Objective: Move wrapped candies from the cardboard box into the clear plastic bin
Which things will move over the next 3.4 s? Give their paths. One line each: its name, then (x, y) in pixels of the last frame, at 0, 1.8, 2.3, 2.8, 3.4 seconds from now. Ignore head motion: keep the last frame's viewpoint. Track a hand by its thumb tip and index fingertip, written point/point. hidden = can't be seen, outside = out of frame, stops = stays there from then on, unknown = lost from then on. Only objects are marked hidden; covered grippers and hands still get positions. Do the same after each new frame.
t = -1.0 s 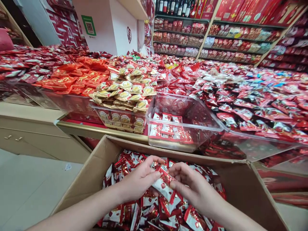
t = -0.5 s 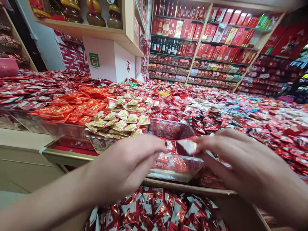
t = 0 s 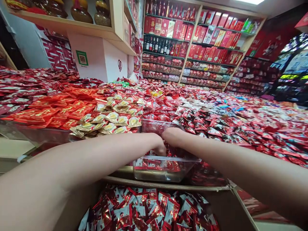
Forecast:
right hand: (166, 141)/(165, 141) (179, 147)/(179, 149) outside (183, 228)/(172, 215) (172, 229)/(178, 230)

